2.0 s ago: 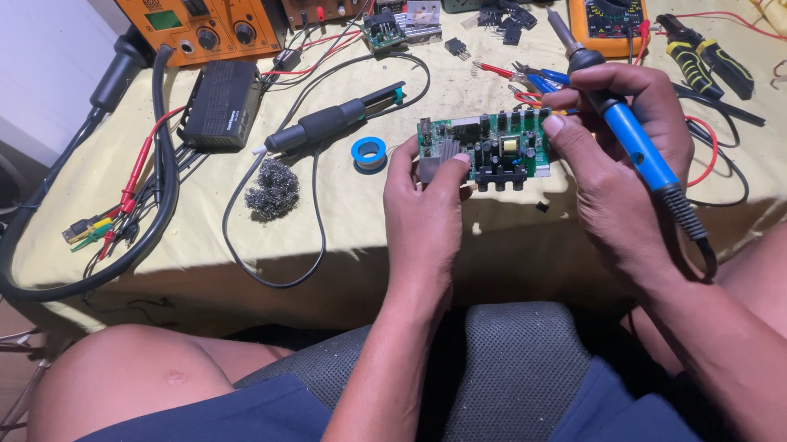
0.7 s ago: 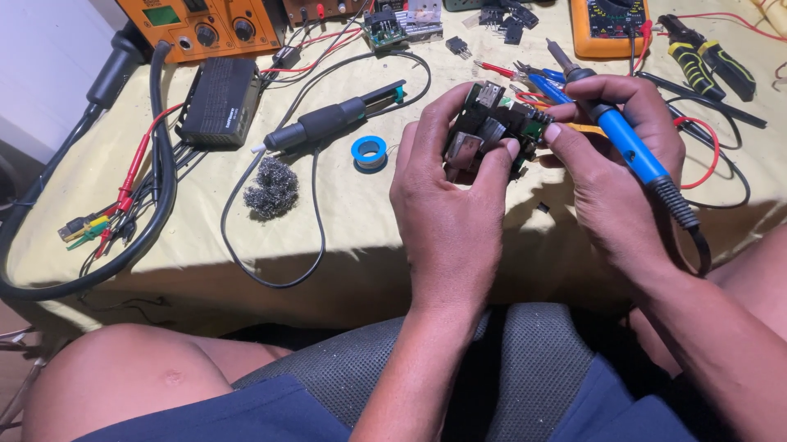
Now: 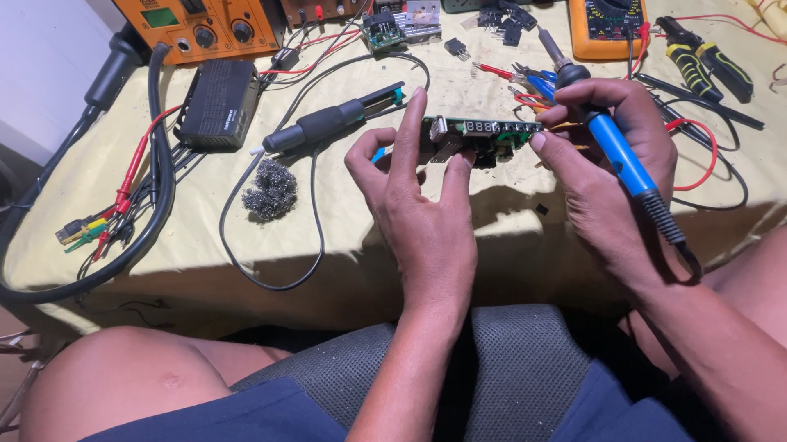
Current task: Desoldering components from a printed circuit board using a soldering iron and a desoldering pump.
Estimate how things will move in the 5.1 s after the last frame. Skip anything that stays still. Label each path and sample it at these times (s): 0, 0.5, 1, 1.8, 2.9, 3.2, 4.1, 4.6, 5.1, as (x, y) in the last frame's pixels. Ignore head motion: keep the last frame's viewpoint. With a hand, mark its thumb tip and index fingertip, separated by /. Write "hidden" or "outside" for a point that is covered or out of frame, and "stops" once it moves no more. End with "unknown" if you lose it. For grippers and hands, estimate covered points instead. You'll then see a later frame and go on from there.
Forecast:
green circuit board: (484, 136) (469, 151) (461, 163) (462, 169) (457, 170) (459, 171) (463, 171) (464, 171) (454, 149)
blue-handled soldering iron: (609, 138) (591, 145) (575, 153) (546, 171) (515, 180) (515, 178) (538, 171) stops
left hand: (457, 161)/(420, 95) (442, 183)/(436, 151) (431, 202)/(433, 168) (441, 204)/(427, 129) (462, 203)/(432, 135) (461, 201)/(438, 128) (456, 203)/(426, 136) (461, 202)/(427, 141) (457, 150)/(440, 143)
right hand: (535, 133)/(566, 99) (521, 148)/(546, 110) (511, 149)/(525, 125) (511, 164)/(504, 137) (494, 169)/(480, 140) (495, 165)/(485, 131) (520, 156)/(518, 124) (520, 157)/(517, 124) (526, 154)/(526, 119)

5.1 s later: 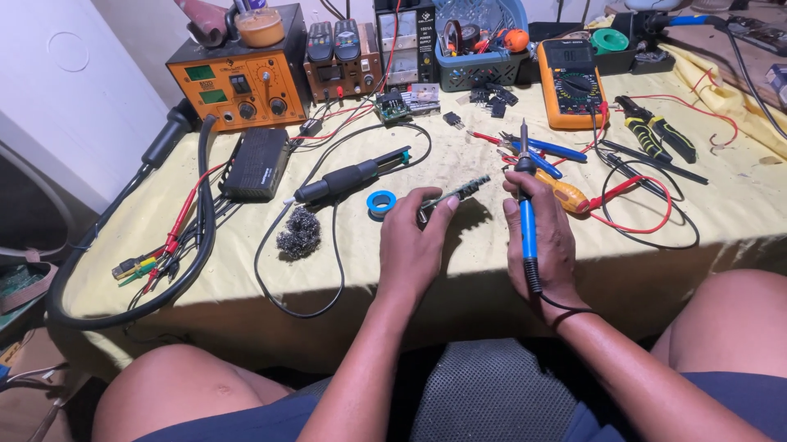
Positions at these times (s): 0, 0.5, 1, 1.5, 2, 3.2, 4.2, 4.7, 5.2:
green circuit board: (453, 198) (443, 185) (444, 203) (438, 198) (440, 198) (457, 193) (457, 215) stops
blue-handled soldering iron: (526, 214) (523, 212) (521, 214) (520, 214) (519, 213) (523, 211) (599, 200) (612, 212) (604, 217)
left hand: (455, 198)/(441, 193) (420, 173)/(430, 184) (426, 190)/(436, 194) (436, 177)/(427, 187) (441, 178)/(431, 181) (459, 206)/(456, 190) (438, 242)/(465, 227) (477, 240)/(464, 210) (478, 241)/(463, 208)
right hand: (511, 201)/(509, 174) (507, 200)/(506, 172) (505, 200)/(503, 174) (504, 201)/(501, 176) (502, 201)/(499, 175) (507, 196)/(503, 171) (579, 196)/(563, 190) (595, 208)/(575, 204) (589, 214)/(570, 210)

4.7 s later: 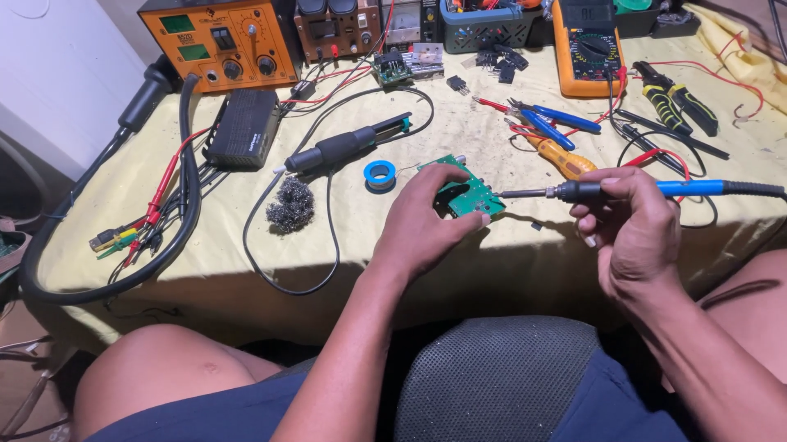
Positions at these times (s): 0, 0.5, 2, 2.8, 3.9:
blue-handled soldering iron: (630, 189) (620, 195) (611, 201) stops
right hand: (612, 184)/(589, 179) (605, 191)/(583, 186) (604, 209)/(576, 189) (601, 214)/(576, 193) (605, 215)/(582, 192)

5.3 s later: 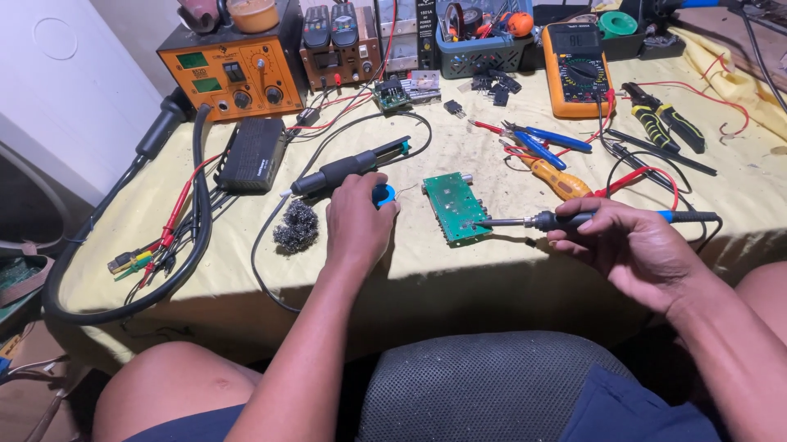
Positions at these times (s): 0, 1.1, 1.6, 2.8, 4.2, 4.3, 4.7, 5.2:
small blue solder spool: (382, 195) (421, 215) (420, 213) (423, 217) stops
left hand: (394, 202)/(384, 179) (447, 215)/(441, 225) (443, 215)/(439, 226) (447, 220)/(444, 228) (438, 219)/(436, 230) stops

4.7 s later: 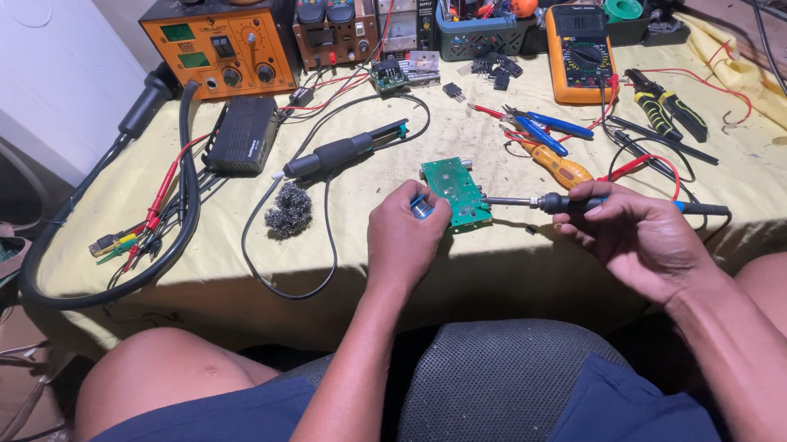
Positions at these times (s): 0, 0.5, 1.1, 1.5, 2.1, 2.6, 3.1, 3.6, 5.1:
blue-handled soldering iron: (605, 205) (600, 208) (600, 207) (606, 204) (600, 193) (599, 193) (589, 176) (621, 145) (579, 204)
small blue solder spool: (421, 207) (421, 208) (421, 207) (420, 208) (421, 211) (422, 212) (422, 212) (408, 192) (390, 203)
left hand: (438, 204)/(436, 215) (439, 205)/(437, 216) (440, 206)/(438, 216) (443, 206)/(440, 215) (446, 214)/(443, 222) (447, 215)/(444, 223) (446, 215)/(443, 223) (441, 182)/(413, 191) (416, 203)/(409, 213)
right hand: (595, 219)/(580, 197) (589, 223)/(576, 201) (590, 224)/(575, 202) (596, 216)/(581, 196) (590, 208)/(573, 190) (586, 208)/(572, 190) (586, 193)/(565, 180) (604, 147)/(591, 126) (541, 198)/(535, 192)

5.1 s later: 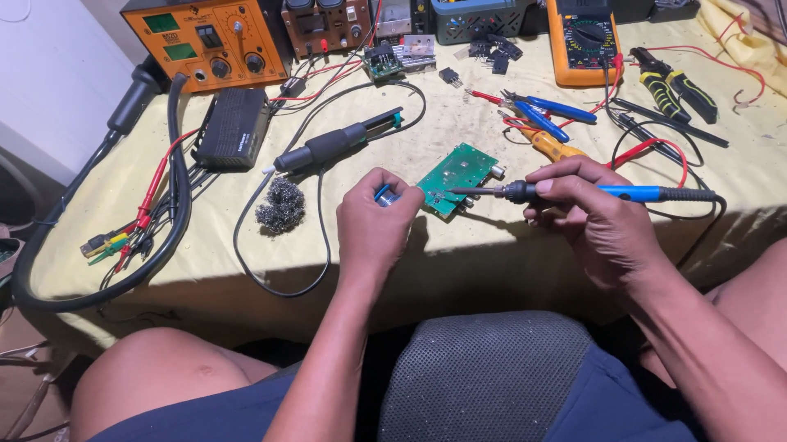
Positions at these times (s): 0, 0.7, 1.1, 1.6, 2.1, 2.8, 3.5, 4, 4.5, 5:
small blue solder spool: (385, 195) (390, 195) (390, 193) (391, 193) (393, 192) (384, 193) (385, 194) (385, 194) (386, 194) (366, 184)
left hand: (412, 195)/(405, 205) (422, 199)/(410, 208) (422, 200)/(412, 208) (422, 199)/(413, 208) (423, 200)/(413, 208) (411, 194)/(404, 205) (411, 195)/(405, 204) (410, 196)/(404, 204) (410, 196)/(404, 206) (397, 166)/(383, 190)
right hand: (543, 187)/(536, 181) (535, 190)/(526, 184) (532, 193)/(525, 185) (532, 194)/(524, 184) (532, 194)/(522, 185) (531, 197)/(522, 185) (532, 198)/(523, 185) (538, 195)/(528, 184) (535, 196)/(524, 184) (549, 186)/(540, 175)

